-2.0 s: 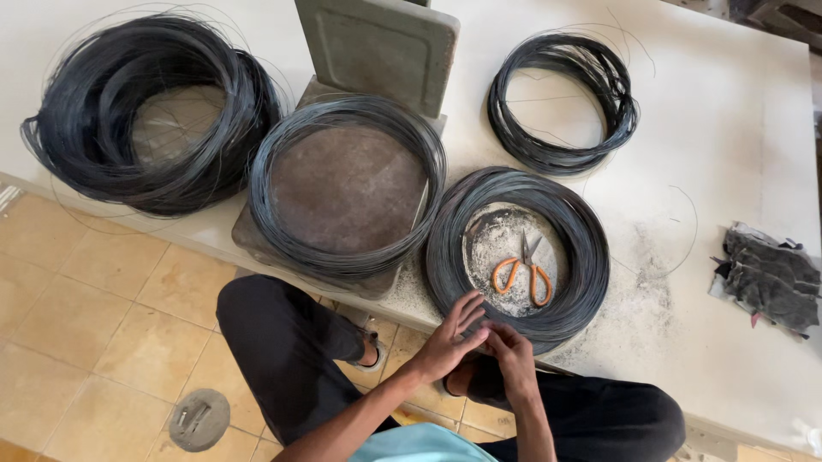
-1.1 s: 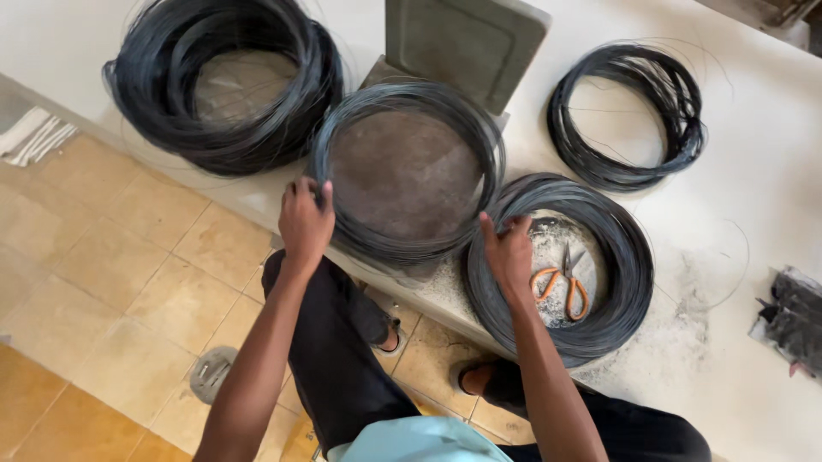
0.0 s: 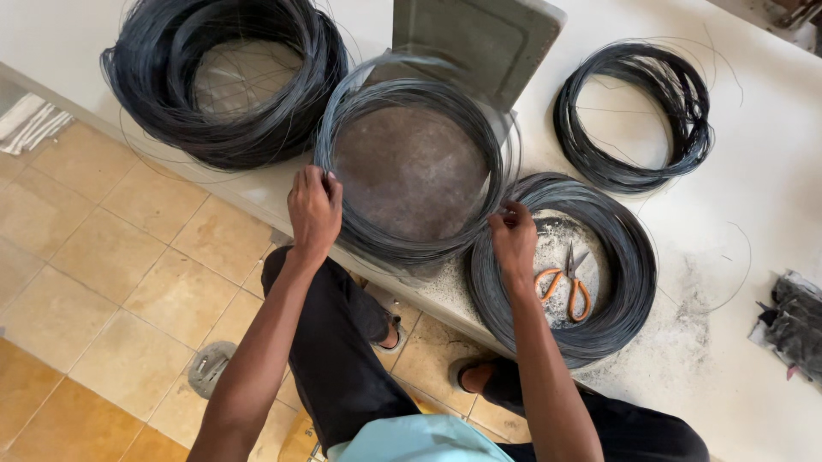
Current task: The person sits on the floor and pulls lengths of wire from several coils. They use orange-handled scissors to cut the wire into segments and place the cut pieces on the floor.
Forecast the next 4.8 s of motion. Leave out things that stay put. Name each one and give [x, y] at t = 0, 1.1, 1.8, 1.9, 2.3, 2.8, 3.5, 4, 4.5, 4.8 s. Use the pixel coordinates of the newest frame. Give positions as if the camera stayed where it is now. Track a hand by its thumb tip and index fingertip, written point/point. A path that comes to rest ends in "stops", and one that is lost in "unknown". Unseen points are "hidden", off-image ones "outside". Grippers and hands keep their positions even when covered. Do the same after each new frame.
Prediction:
thin bundle of dark wire loops: [419, 154] [429, 134] [426, 125] [429, 123] [453, 112] [517, 133] [595, 275] [566, 279] [578, 280] [584, 280]
left hand: [327, 179]/[327, 186] [339, 213]/[340, 219] [336, 222]/[338, 218] [332, 218]/[334, 213] [326, 199]/[327, 206] [367, 198]/[360, 182] [501, 282]/[496, 265] [481, 291]/[480, 272] [481, 282]/[481, 259] [484, 278]/[482, 258]
right hand: [492, 218]/[501, 205] [504, 178]/[526, 183] [500, 154]/[513, 152] [512, 149]/[525, 149] [576, 123]/[597, 118] [654, 179]/[674, 166] [690, 321]/[698, 319] [642, 337]/[646, 333] [670, 316]/[670, 311] [686, 316]/[679, 307]

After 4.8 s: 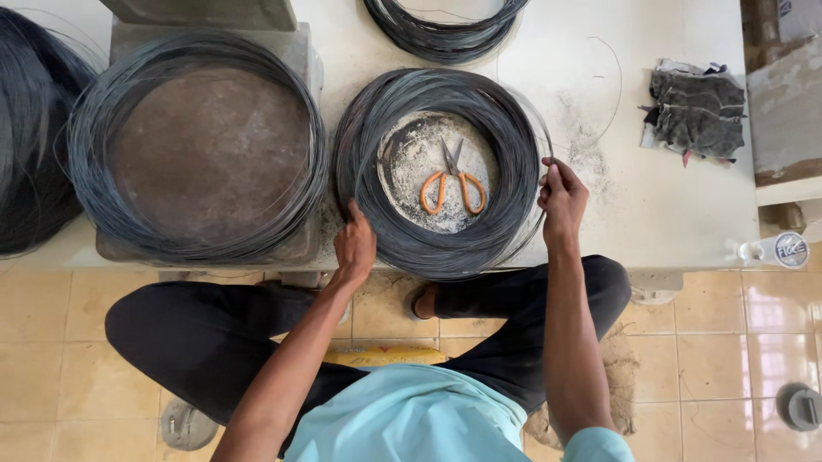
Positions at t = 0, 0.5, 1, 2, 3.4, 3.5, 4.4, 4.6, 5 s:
thin bundle of dark wire loops: [452, 177] [457, 172] [465, 172] [449, 195] [464, 154] [477, 156] [488, 156] [489, 166] [484, 171]
left hand: [364, 222]/[353, 203] [367, 217]/[351, 208] [394, 151]/[365, 116] [376, 135]/[384, 138] [344, 139]/[354, 132] [358, 147]/[370, 140] [357, 141]/[357, 127] [361, 145]/[361, 135] [358, 159]/[355, 139]
right hand: [552, 167]/[544, 161] [567, 169]/[557, 158] [565, 186]/[563, 174] [499, 196]/[523, 175] [589, 214]/[555, 206] [558, 202]/[580, 193] [603, 167]/[587, 185] [607, 165]/[591, 178] [604, 164]/[588, 173]

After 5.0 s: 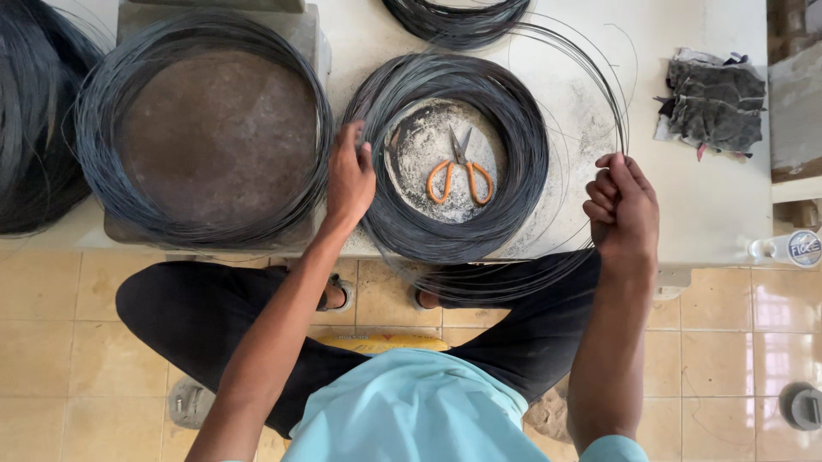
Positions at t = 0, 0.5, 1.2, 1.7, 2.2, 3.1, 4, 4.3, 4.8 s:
thin bundle of dark wire loops: [495, 160] [473, 156] [483, 147] [518, 133] [482, 143] [472, 161] [499, 161] stops
left hand: [367, 145]/[364, 125] [459, 218]/[470, 207] [474, 263]/[458, 245] [470, 229]/[469, 236] [493, 250]/[506, 244] [486, 219]/[475, 220] [405, 134]/[380, 127] [395, 142]/[397, 148] [393, 132]/[389, 127]
right hand: [619, 156]/[602, 164] [588, 159]/[569, 165] [626, 181]/[610, 188] [660, 169]/[643, 177] [606, 164]/[587, 166] [582, 171]/[570, 159] [621, 222]/[613, 217] [619, 204]/[612, 196] [608, 183]/[597, 179]

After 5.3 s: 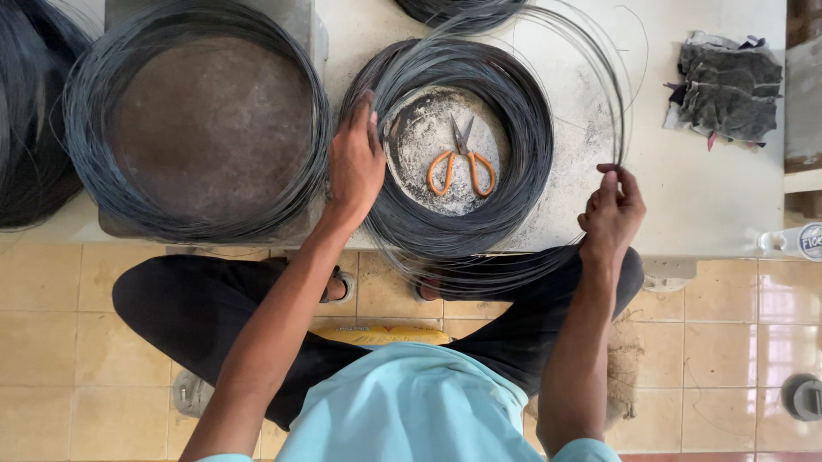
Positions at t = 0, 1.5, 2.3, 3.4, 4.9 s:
thin bundle of dark wire loops: [495, 148] [518, 131] [492, 149] [484, 152] [284, 116]
left hand: [369, 119]/[370, 91] [391, 142]/[395, 151] [382, 110]/[400, 106] [377, 150]/[396, 143] [142, 114]/[162, 124]
right hand: [611, 174]/[600, 168] [648, 163]/[631, 162] [576, 185]/[587, 191] [544, 189]/[545, 194] [424, 90]/[413, 79]

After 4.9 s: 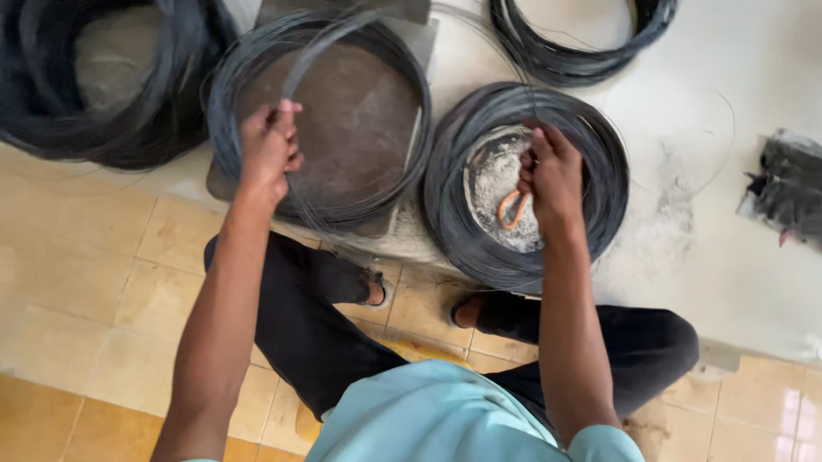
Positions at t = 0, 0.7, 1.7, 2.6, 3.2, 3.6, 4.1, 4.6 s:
orange-handled scissors: [518, 201] [518, 201] [518, 201] [518, 201] [518, 201] [518, 201] [531, 198] [535, 194]
thin bundle of dark wire loops: [405, 128] [334, 119] hidden hidden hidden hidden hidden hidden
left hand: [287, 101]/[298, 112] [231, 103]/[236, 111] [263, 107]/[236, 102] [411, 284]/[419, 270] [424, 276]/[429, 247] [414, 272]/[430, 258] stops
right hand: [537, 132]/[527, 121] [437, 153]/[452, 167] [472, 251]/[456, 246] [469, 255]/[458, 243] [468, 260]/[458, 247] [569, 227]/[571, 224] [517, 210]/[556, 218] [521, 213]/[534, 220]

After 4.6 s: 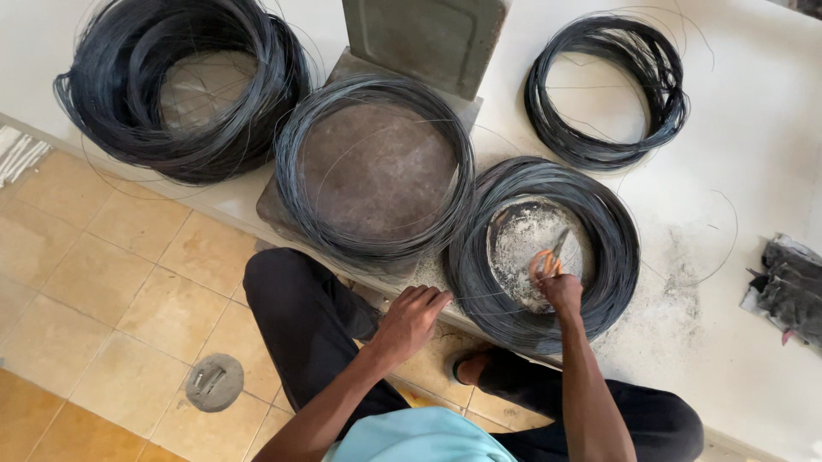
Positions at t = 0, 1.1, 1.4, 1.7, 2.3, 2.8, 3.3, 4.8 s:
orange-handled scissors: [550, 258] [613, 283] [516, 367] [475, 337] [490, 329] [580, 259] [565, 262] [565, 262]
left hand: [437, 310]/[450, 301] [436, 303]/[453, 295] [439, 308]/[456, 287] [433, 314]/[452, 299] [439, 300]/[455, 293] [453, 258]/[453, 255] [431, 237]/[438, 226] [375, 156]/[376, 138]
right hand: [533, 274]/[545, 284] [584, 297]/[595, 279] [533, 395]/[487, 368] [454, 336]/[460, 349] [472, 317]/[476, 339] [551, 281]/[571, 268] [438, 287]/[433, 276] [551, 160]/[537, 155]

